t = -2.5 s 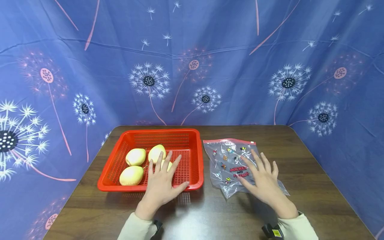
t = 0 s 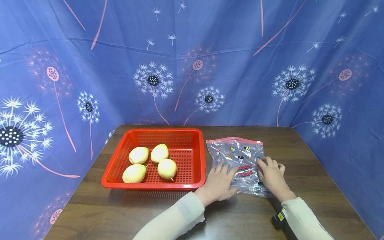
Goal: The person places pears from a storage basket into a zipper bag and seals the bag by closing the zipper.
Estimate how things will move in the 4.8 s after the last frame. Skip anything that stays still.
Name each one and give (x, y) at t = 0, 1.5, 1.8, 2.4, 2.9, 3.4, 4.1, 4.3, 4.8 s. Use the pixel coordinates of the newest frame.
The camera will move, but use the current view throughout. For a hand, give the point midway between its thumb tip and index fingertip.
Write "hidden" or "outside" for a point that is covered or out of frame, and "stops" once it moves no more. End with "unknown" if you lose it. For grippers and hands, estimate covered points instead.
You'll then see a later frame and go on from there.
clear zipper bag with cartoon print: (241, 165) (246, 158) (246, 153) (241, 154) (235, 159) (234, 164) (247, 177) (248, 177) (239, 175)
left hand: (242, 179) (219, 137) (217, 137) (219, 141) (223, 145) (228, 152) (231, 159) (229, 162) (216, 164)
right hand: (263, 169) (277, 167) (275, 165) (258, 150) (238, 147) (241, 153) (254, 167) (254, 169) (260, 167)

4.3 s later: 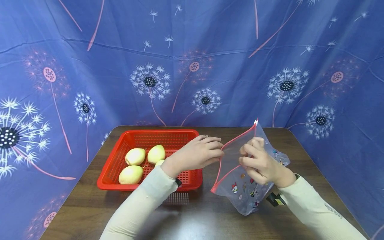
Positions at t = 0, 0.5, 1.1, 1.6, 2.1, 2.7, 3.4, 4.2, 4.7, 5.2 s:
clear zipper bag with cartoon print: (243, 173) (235, 172) (231, 171) (229, 167) (230, 167) (234, 172) stops
yellow pear: (157, 154) (157, 154) (157, 154) (157, 154) (157, 154) (157, 154) (157, 154) (160, 154) (158, 152) (171, 139)
left hand: (225, 160) (213, 162) (204, 161) (201, 159) (204, 164) (194, 158) (166, 151) (161, 158) (160, 154) (176, 143)
right hand: (249, 166) (255, 163) (257, 160) (254, 157) (250, 160) stops

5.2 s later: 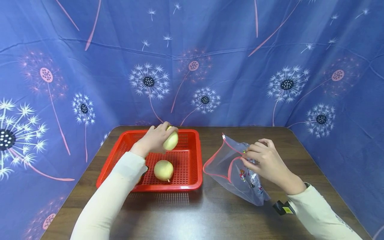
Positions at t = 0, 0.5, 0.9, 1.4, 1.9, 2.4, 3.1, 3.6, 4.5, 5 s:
clear zipper bag with cartoon print: (236, 171) (234, 172) (235, 173) (237, 174) (233, 166) (229, 166) stops
yellow pear: (170, 140) (194, 145) (212, 154) (217, 168) (213, 168) (239, 176) stops
left hand: (175, 143) (200, 149) (219, 159) (226, 172) (221, 172) (217, 169) (218, 166) (199, 152) (143, 150) (141, 156)

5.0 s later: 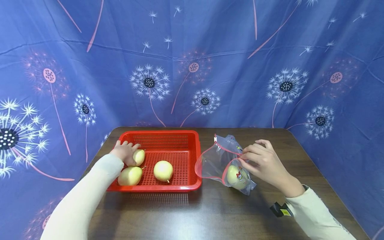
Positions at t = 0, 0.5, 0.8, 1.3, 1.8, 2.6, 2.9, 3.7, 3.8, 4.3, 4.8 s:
yellow pear: (137, 157) (138, 157) (140, 152) (149, 136) (177, 141) (212, 162) (210, 159) (209, 160) (209, 160) (223, 169) (223, 169)
left hand: (141, 156) (143, 156) (145, 152) (154, 137) (182, 142) (217, 165) (218, 161) (216, 162) (215, 160) (213, 164) (211, 163)

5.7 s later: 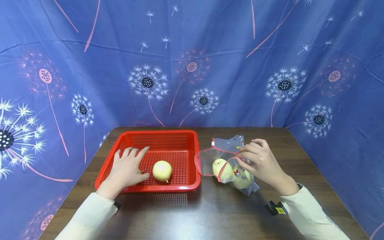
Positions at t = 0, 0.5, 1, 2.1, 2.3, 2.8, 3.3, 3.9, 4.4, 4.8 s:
yellow pear: (131, 176) (131, 176) (135, 175) (139, 165) (143, 163) (161, 159) (185, 158) (209, 160) (214, 162) (216, 166)
left hand: (150, 161) (141, 169) (139, 173) (143, 167) (147, 164) (166, 161) (191, 161) (217, 164) (221, 167) (220, 168)

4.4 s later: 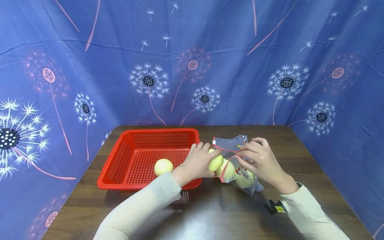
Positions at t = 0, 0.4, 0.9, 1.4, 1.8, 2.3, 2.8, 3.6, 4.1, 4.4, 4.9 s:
clear zipper bag with cartoon print: (234, 164) (236, 165) (234, 166) (228, 162) (226, 163) stops
yellow pear: (214, 161) (216, 164) (217, 170) stops
yellow pear: (163, 168) (163, 168) (163, 168) (163, 168) (163, 168) (163, 168) (163, 168) (163, 168) (163, 169) (163, 169) (166, 157)
left hand: (221, 165) (220, 166) (214, 164) (212, 150) (211, 150) (205, 152) (181, 150) (167, 168) (167, 172) (167, 171) (168, 160)
right hand: (241, 158) (244, 158) (245, 157) (249, 152) (248, 149) (249, 149) (249, 151) stops

